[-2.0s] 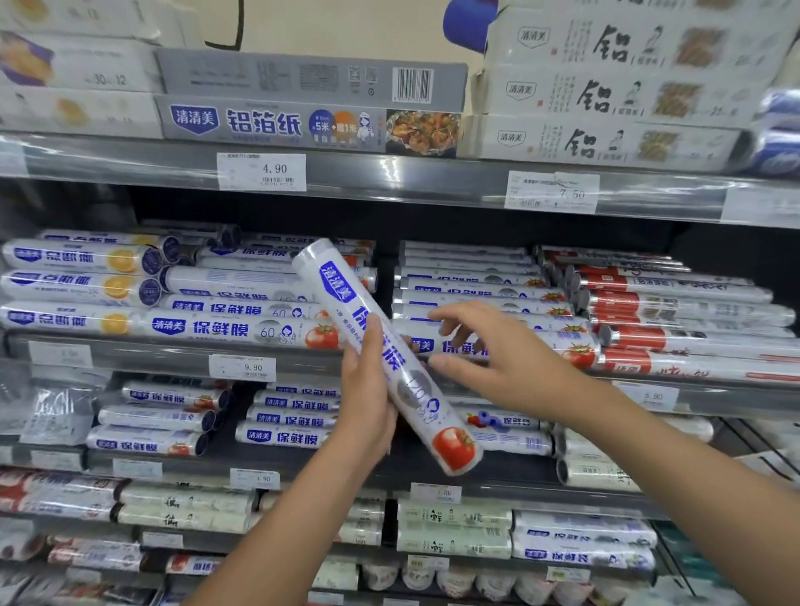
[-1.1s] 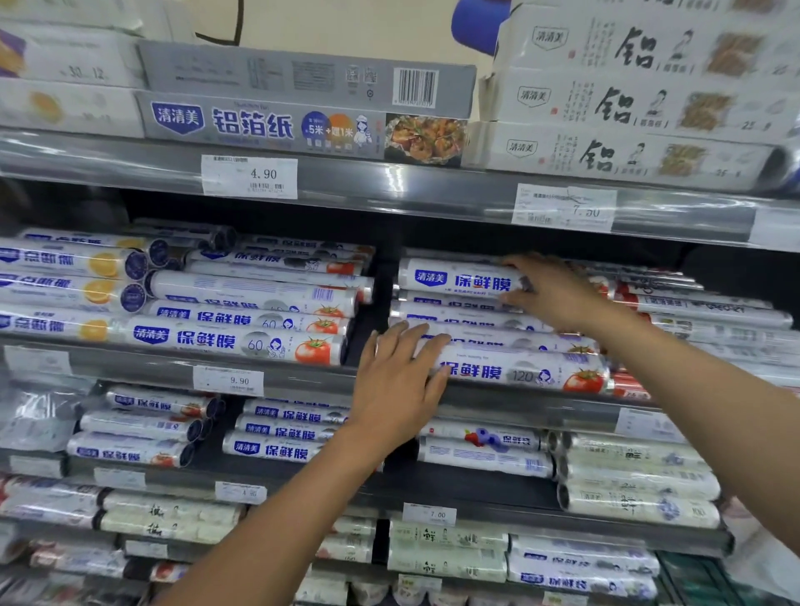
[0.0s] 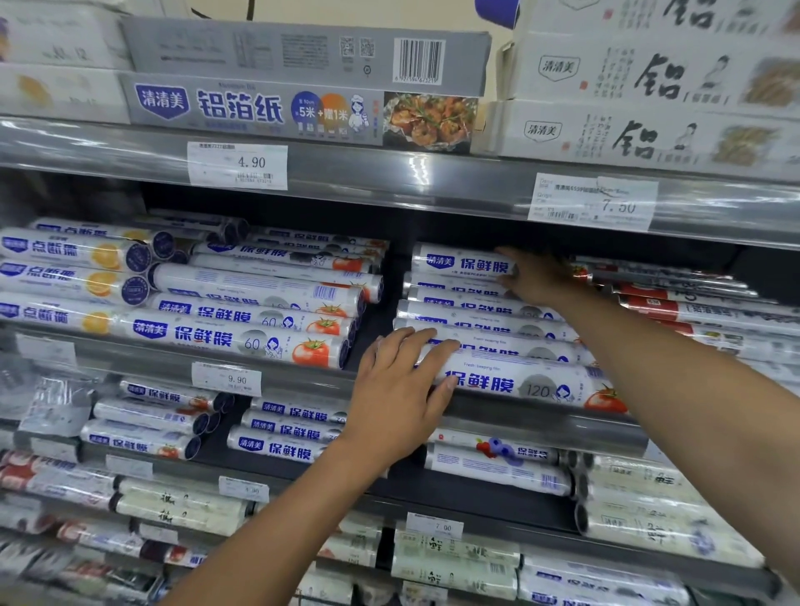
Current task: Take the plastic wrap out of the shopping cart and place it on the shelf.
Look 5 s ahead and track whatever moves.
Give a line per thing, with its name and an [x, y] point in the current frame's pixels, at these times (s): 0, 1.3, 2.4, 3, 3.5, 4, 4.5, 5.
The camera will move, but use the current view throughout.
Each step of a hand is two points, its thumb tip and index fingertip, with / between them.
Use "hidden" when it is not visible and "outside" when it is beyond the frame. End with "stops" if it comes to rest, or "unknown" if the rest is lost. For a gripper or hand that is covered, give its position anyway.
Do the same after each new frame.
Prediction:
left hand: [447, 375]/[445, 343] outside outside outside outside outside outside outside
right hand: [493, 277]/[498, 248] outside outside outside outside outside outside outside

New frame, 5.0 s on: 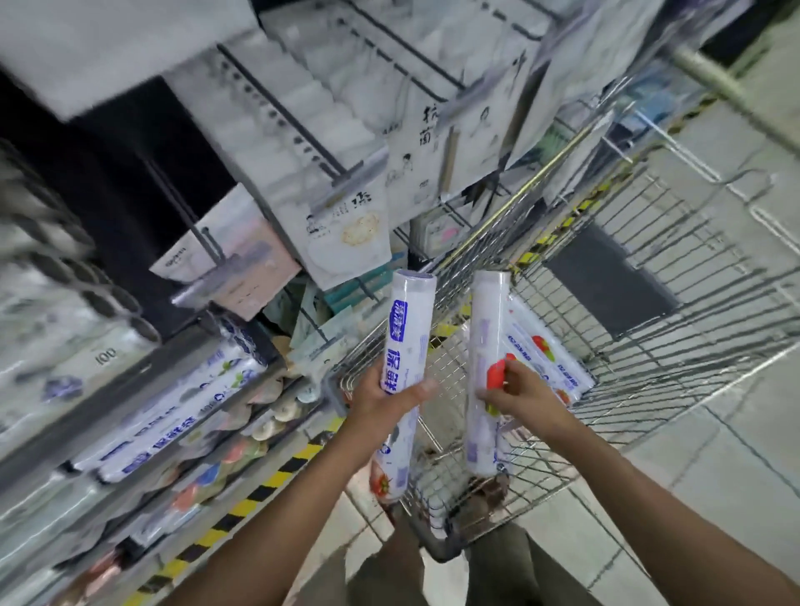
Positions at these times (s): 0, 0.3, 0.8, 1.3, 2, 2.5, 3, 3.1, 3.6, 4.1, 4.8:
white plastic wrap roll with tomato print: [401, 385] [397, 397] outside outside hidden hidden hidden hidden hidden hidden hidden
white plastic wrap roll with tomato print: [488, 372] [544, 380] outside outside hidden hidden hidden hidden hidden hidden hidden
left hand: [439, 388]/[419, 366] [438, 415]/[420, 373] outside outside unknown
right hand: [476, 394]/[486, 380] [511, 430]/[519, 393] outside outside unknown

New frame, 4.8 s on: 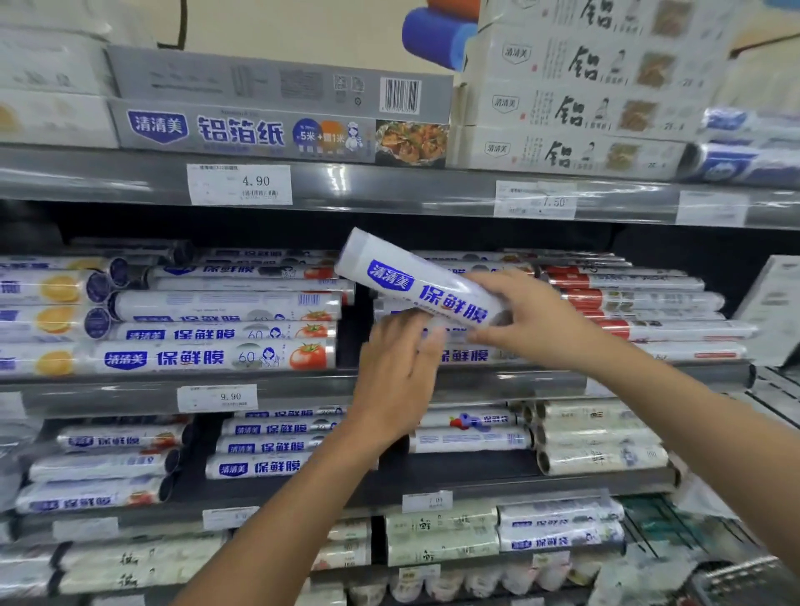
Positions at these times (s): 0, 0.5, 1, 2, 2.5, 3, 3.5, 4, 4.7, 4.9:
white plastic wrap roll with tomato print: [444, 296] [461, 278] [463, 283] [471, 284] stops
left hand: [440, 326]/[454, 316] [445, 371]/[443, 335] [444, 374]/[442, 335] [609, 512]/[609, 465] outside outside outside outside outside outside
right hand: [465, 338]/[451, 279] [469, 293]/[458, 260] [475, 301]/[460, 269] [694, 518]/[692, 490] outside outside outside outside outside outside

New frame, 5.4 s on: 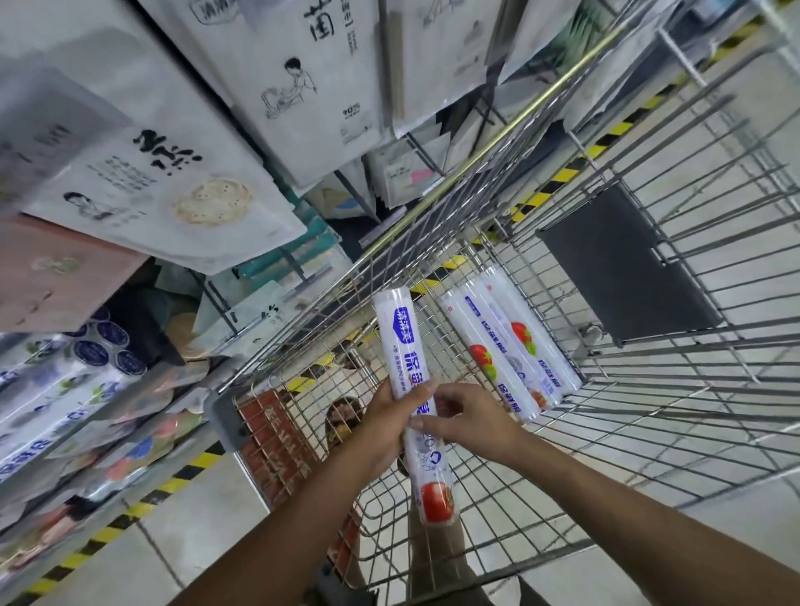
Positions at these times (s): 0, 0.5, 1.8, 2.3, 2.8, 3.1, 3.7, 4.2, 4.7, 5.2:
white plastic wrap roll with tomato print: [416, 406] [402, 404] [283, 498] outside hidden hidden hidden hidden hidden hidden
white plastic wrap roll with tomato print: [488, 357] [487, 357] [387, 429] outside hidden hidden hidden hidden hidden hidden
left hand: [437, 388]/[428, 378] [423, 388]/[415, 374] [311, 495]/[291, 467] outside unknown
right hand: [413, 421]/[417, 410] [482, 370]/[489, 353] [376, 501]/[360, 446] outside unknown

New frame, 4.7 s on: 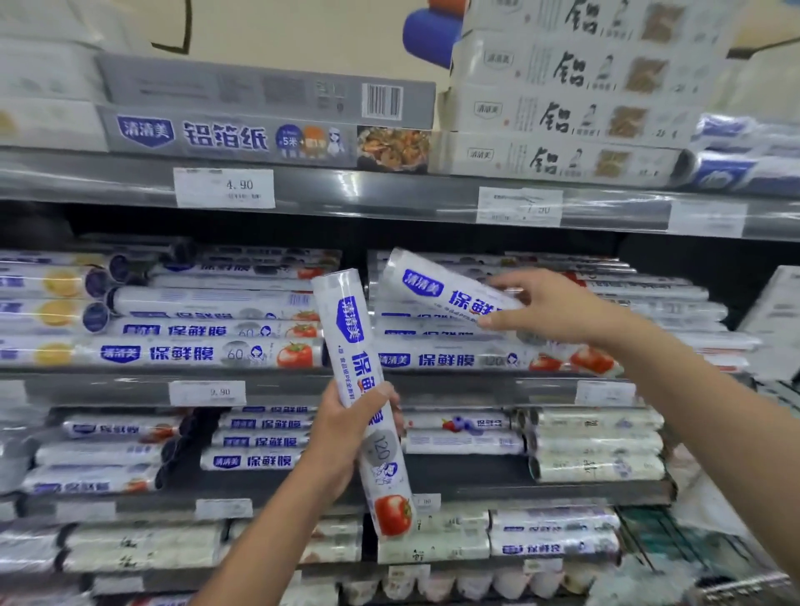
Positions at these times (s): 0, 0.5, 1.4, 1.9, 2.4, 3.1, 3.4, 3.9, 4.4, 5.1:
white plastic wrap roll with tomato print: [364, 402] [350, 400] [383, 360] [457, 320] [465, 320] [468, 323] [457, 317] stops
white plastic wrap roll with tomato print: [500, 312] [458, 290] [459, 286] [459, 286] [459, 286] [459, 286] [459, 286] hidden hidden hidden
left hand: [389, 388]/[381, 381] [371, 380]/[365, 370] [392, 330]/[393, 322] [424, 309]/[440, 299] [403, 383]/[418, 367] [435, 394]/[448, 392] [562, 503]/[572, 482] outside outside outside
right hand: [474, 320]/[477, 288] [448, 301]/[442, 287] [418, 325]/[412, 320] [453, 341]/[450, 307] [478, 336]/[460, 300] [516, 348]/[513, 308] [649, 511]/[645, 478] outside outside outside

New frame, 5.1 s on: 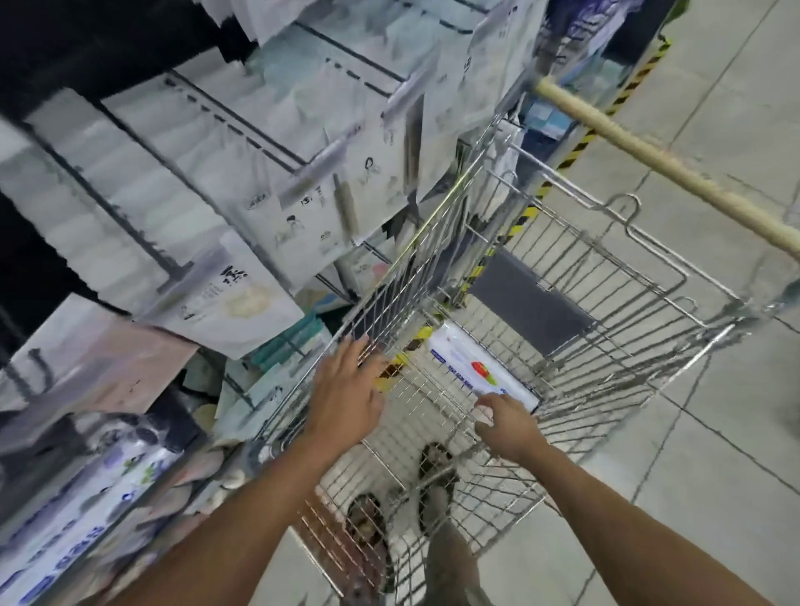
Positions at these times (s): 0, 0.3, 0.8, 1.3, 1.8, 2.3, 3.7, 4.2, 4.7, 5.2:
white plastic wrap roll with tomato print: [475, 374] [475, 374] [471, 376] [457, 397] [423, 398] [409, 417] outside hidden hidden hidden
white plastic wrap roll with tomato print: [489, 365] [489, 365] [489, 365] [489, 365] [489, 365] [484, 367] [243, 600] hidden hidden hidden
left hand: [379, 389]/[385, 352] [375, 370]/[379, 332] [368, 374]/[376, 343] [369, 373]/[379, 349] [422, 362]/[412, 362] [430, 391]/[409, 381] outside unknown
right hand: [477, 428]/[477, 406] [478, 396]/[487, 378] [470, 388]/[476, 364] [450, 393]/[462, 388] [422, 381]/[425, 383] [476, 365]/[485, 354] outside unknown

